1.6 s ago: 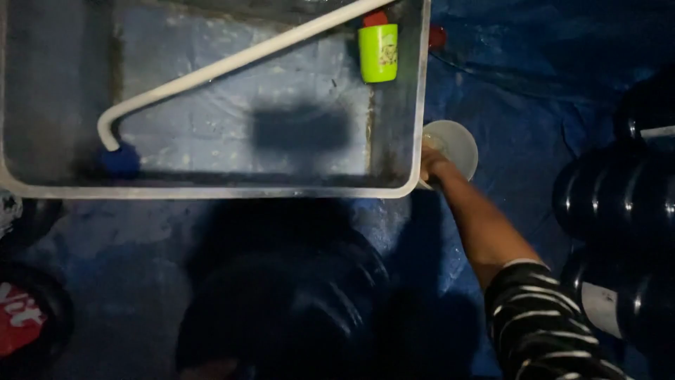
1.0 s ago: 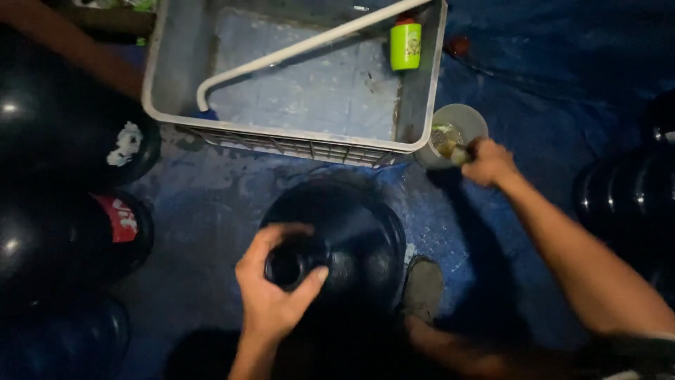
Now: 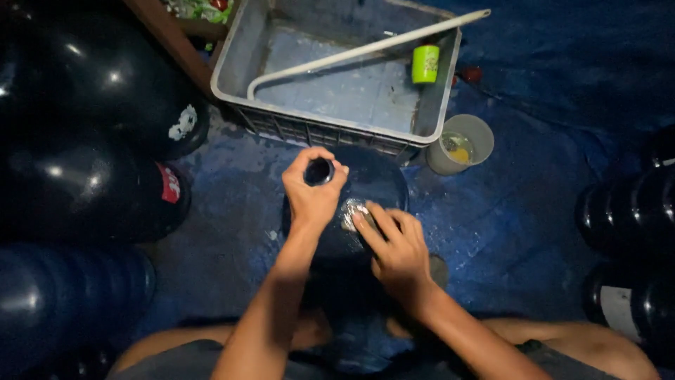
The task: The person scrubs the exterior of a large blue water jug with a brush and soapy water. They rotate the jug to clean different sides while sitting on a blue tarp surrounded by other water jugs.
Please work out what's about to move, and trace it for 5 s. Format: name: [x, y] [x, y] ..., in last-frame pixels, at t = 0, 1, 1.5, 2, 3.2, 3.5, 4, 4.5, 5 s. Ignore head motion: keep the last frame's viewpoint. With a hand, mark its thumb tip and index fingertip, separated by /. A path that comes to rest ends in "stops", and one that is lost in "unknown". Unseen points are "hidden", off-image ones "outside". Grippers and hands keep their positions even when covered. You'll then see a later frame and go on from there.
large dark blue water jug: [344, 209] [362, 240] [369, 239] [369, 239] [369, 239] [369, 239] [353, 229] [341, 228] [344, 229]
small hand scrub brush: [362, 218] [401, 214] [410, 209] [406, 209] [414, 207] [411, 214] [387, 196] [358, 232] [370, 218]
left hand: [345, 169]/[333, 161] [396, 207]/[387, 196] unknown
right hand: [384, 233]/[360, 214] [407, 233]/[399, 212] [416, 225]/[411, 202] [413, 225]/[408, 204] [420, 231]/[416, 204] [412, 235]/[410, 212] [399, 224]/[389, 194] [385, 246]/[360, 227] [393, 234]/[371, 217]

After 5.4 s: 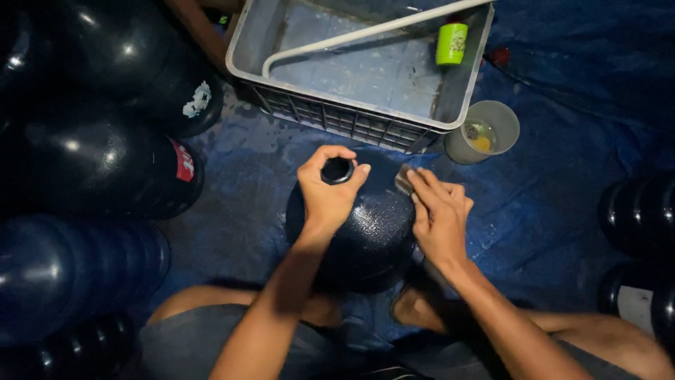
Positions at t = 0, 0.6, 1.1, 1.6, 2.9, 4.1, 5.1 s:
small hand scrub brush: [407, 182] [378, 220] [388, 180] [378, 195] [366, 181] [382, 209] [402, 199]
left hand: [364, 166]/[352, 157] [367, 187]/[354, 173] [365, 186]/[352, 171] [366, 172]/[350, 160] [349, 165]/[342, 168] [357, 190]/[346, 187] [319, 158]/[313, 155]
right hand: [416, 206]/[397, 186] [400, 233]/[374, 216] [401, 202]/[387, 181] [392, 216]/[376, 200] [362, 197]/[362, 166] [414, 226]/[388, 194] [407, 228]/[402, 204]

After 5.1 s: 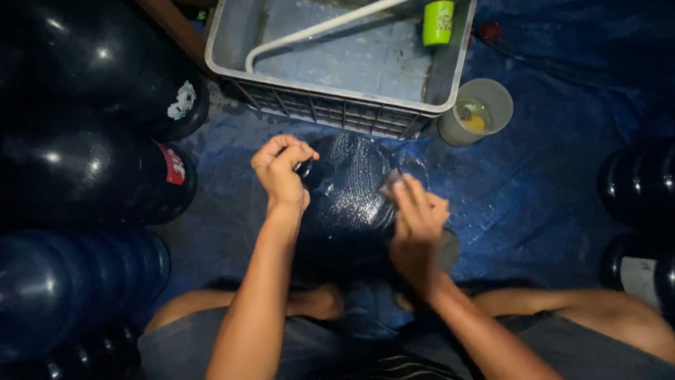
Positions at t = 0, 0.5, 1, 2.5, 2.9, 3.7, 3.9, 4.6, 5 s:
large dark blue water jug: [346, 203] [349, 202] [345, 201] [371, 191] [375, 198] [363, 183] [366, 181] [356, 178] [350, 183]
small hand scrub brush: [393, 187] [344, 234] [387, 221] [398, 181] [405, 192] [428, 176] [375, 229] [395, 225] [392, 223]
left hand: [306, 151]/[300, 149] [288, 146]/[282, 146] [314, 146]/[309, 144] [366, 143]/[370, 135] [390, 153]/[398, 145] [335, 140]/[348, 136] [341, 141]/[353, 138] [328, 141]/[340, 139] [315, 140]/[327, 137]
right hand: [401, 216]/[394, 192] [366, 241]/[349, 231] [404, 240]/[380, 220] [403, 217]/[391, 178] [394, 208]/[414, 170] [424, 209]/[419, 174] [375, 281]/[360, 235] [412, 246]/[389, 218] [412, 235]/[398, 210]

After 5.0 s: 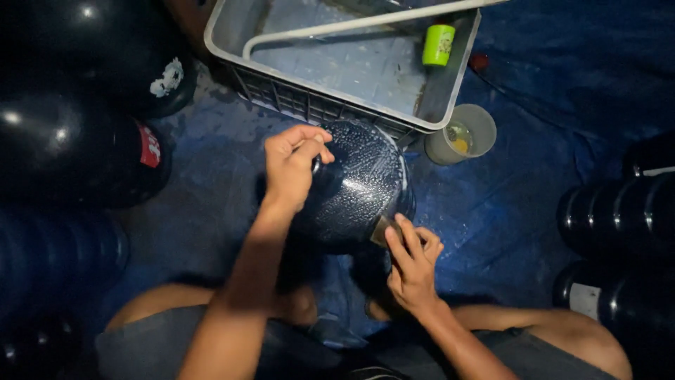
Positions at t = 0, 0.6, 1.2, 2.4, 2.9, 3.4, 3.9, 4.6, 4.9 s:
large dark blue water jug: [351, 187] [338, 183] [337, 193] [354, 222] [356, 155] [366, 140] [373, 187] [363, 203] [363, 207]
small hand scrub brush: [386, 232] [387, 203] [396, 198] [416, 169] [462, 133] [462, 132] [434, 152] [374, 209] [398, 172]
left hand: [321, 139]/[333, 138] [315, 135]/[326, 135] [319, 146]/[327, 146] [344, 201]/[352, 203] [301, 142]/[300, 134] [336, 161]/[330, 155] [350, 131]/[353, 134] [359, 147]/[364, 152] [369, 155]/[372, 161]
right hand: [403, 245]/[394, 220] [391, 231]/[392, 205] [402, 229]/[398, 204] [436, 189]/[416, 161] [466, 134]/[469, 135] [459, 141]/[459, 139] [449, 167]/[445, 139] [402, 242]/[373, 211] [423, 210]/[398, 174]

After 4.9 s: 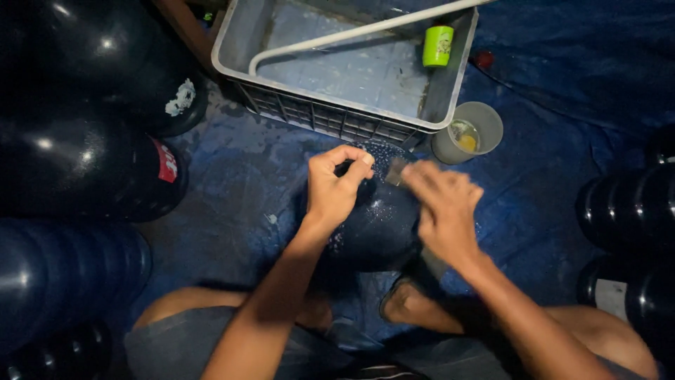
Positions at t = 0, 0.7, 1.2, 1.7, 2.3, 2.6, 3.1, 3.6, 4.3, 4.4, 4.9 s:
large dark blue water jug: [366, 207] [368, 190] [363, 184] [366, 184] [365, 177] [355, 176] [353, 179] [351, 187] [351, 198] stops
small hand scrub brush: [400, 172] [387, 188] [372, 222] [409, 214] [372, 235] [366, 231] [397, 189] [391, 206] [411, 196] [381, 232] [407, 216]
left hand: [369, 157]/[372, 162] [345, 136]/[353, 144] [333, 135]/[340, 143] [329, 130]/[336, 135] [300, 116]/[308, 121] [282, 118]/[286, 120] [280, 122]/[284, 125] [292, 124]/[295, 125] [316, 138]/[320, 141] [317, 138]/[320, 142] [326, 142]/[330, 146]
right hand: [427, 208]/[399, 174] [407, 221]/[393, 188] [393, 237]/[381, 222] [406, 243]/[411, 220] [369, 242]/[361, 240] [374, 235]/[381, 223] [387, 212]/[400, 193] [395, 211]/[402, 193] [413, 220]/[418, 202] [401, 231]/[406, 218] [420, 240]/[412, 215]

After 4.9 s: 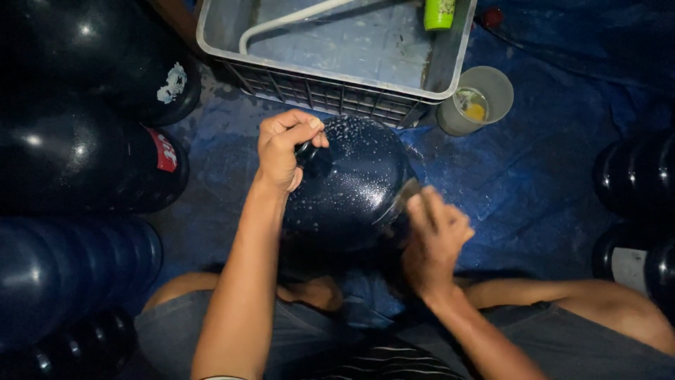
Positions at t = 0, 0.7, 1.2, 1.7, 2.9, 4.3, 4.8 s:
large dark blue water jug: [348, 186] [359, 199] [357, 205] [366, 197] [357, 168] [324, 179] [333, 176]
small hand scrub brush: [409, 196] [360, 220] [399, 178] [515, 126] [499, 106] [389, 172] [377, 191]
left hand: [319, 123]/[322, 126] [355, 149]/[356, 153] [357, 164]/[356, 170] [320, 170]/[320, 177] [264, 142]/[258, 134] [267, 139]/[253, 145] [270, 136]/[256, 141]
right hand: [424, 220]/[414, 195] [401, 233]/[367, 205] [418, 202]/[410, 169] [514, 136]/[520, 115] [499, 114]/[504, 92] [378, 189]/[396, 167] [362, 205]/[385, 186]

